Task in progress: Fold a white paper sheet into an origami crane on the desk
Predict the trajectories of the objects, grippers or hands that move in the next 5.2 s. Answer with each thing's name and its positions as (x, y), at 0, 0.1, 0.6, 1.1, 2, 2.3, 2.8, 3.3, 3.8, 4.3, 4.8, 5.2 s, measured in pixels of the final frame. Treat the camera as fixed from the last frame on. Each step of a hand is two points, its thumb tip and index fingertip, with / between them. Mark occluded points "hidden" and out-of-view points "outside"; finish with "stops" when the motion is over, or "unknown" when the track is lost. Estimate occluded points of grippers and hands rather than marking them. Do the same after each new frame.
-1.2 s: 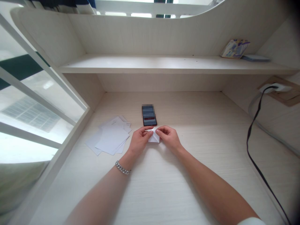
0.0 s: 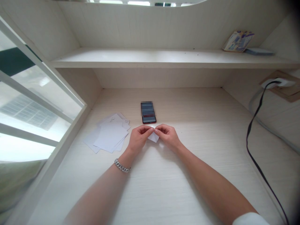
left hand: (153, 131)/(154, 130) (153, 131)/(154, 130) (154, 131)/(154, 129) (154, 131)/(155, 128) (151, 131)/(148, 124) (153, 131)/(152, 126) (153, 131)/(153, 127) (153, 131)/(152, 127) (153, 131)/(152, 126) (150, 130)/(151, 127) (151, 130)/(153, 128) (153, 130)/(154, 130)

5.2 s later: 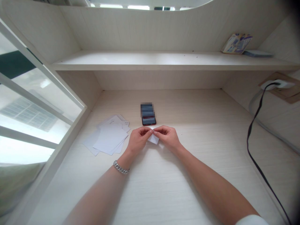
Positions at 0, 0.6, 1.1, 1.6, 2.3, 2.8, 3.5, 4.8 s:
folded white origami paper: (154, 137) (151, 135) (149, 134) (149, 134) (152, 131) (154, 130) (153, 132) (152, 129)
left hand: (153, 132)/(153, 132) (150, 129)/(149, 129) (148, 128)/(147, 128) (146, 127)/(145, 127) (148, 128)/(148, 127) (150, 127)/(149, 127) (149, 128)/(149, 128) (151, 131)/(150, 127)
right hand: (154, 133)/(154, 131) (154, 131)/(156, 129) (153, 131)/(153, 131) (151, 133)/(153, 139) (149, 137)/(150, 139) (150, 136)/(151, 131) (148, 136)/(151, 129) (155, 129)/(155, 131)

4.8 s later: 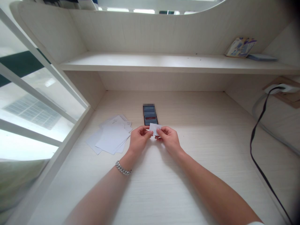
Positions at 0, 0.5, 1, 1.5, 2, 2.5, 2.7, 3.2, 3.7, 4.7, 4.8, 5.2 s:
folded white origami paper: (155, 129) (154, 133) (155, 130) (154, 130) (152, 135) (152, 133) (152, 134) (153, 134) (152, 132) (153, 134) (154, 135) (156, 138)
right hand: (157, 129)/(157, 131) (159, 129)/(158, 132) (161, 128)/(159, 130) (157, 130)/(157, 133) (158, 130)/(156, 133) (158, 130)/(156, 134) (157, 132)/(157, 135) (158, 131)/(158, 134) (155, 133)/(156, 138) (157, 131)/(156, 132) (158, 131)/(157, 133) (157, 135)/(158, 136)

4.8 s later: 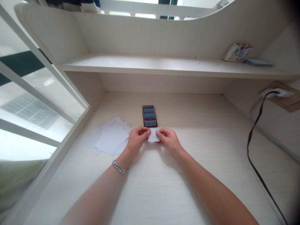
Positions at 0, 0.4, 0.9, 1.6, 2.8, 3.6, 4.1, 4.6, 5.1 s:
folded white origami paper: (153, 136) (155, 139) (156, 142) stops
left hand: (151, 132)/(151, 131) (154, 136)/(154, 134) (154, 138)/(155, 136) (155, 139)/(156, 139) (154, 135)/(155, 133) stops
right hand: (157, 133)/(156, 135) (157, 136)/(157, 137) (159, 139)/(157, 136) (161, 136)/(158, 138) (158, 141)/(158, 140) stops

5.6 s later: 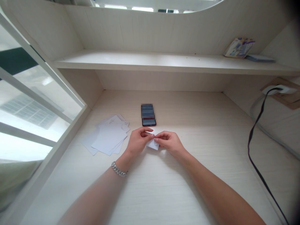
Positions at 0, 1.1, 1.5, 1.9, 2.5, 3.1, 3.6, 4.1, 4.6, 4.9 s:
left hand: (155, 136)/(153, 132) (155, 136)/(153, 131) (154, 137)/(153, 130) (154, 136)/(153, 130) (155, 136)/(152, 131) (153, 134)/(148, 129) (151, 132)/(145, 127) (152, 132)/(148, 127) (152, 133)/(152, 134) (151, 131)/(153, 133)

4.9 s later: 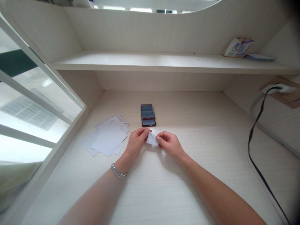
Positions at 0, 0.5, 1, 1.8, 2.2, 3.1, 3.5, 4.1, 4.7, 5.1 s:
folded white origami paper: (152, 139) (154, 144) (155, 145) (154, 145) (154, 144) (157, 147) (158, 147) (157, 144) (152, 138) (153, 133)
left hand: (150, 131)/(152, 133) (154, 136)/(154, 138) (155, 137)/(155, 140) (154, 136)/(153, 138) (153, 134)/(152, 136) (152, 143)/(154, 145) (151, 145)/(155, 142) (151, 142)/(155, 140) (154, 134)/(152, 129) (156, 137)/(152, 129)

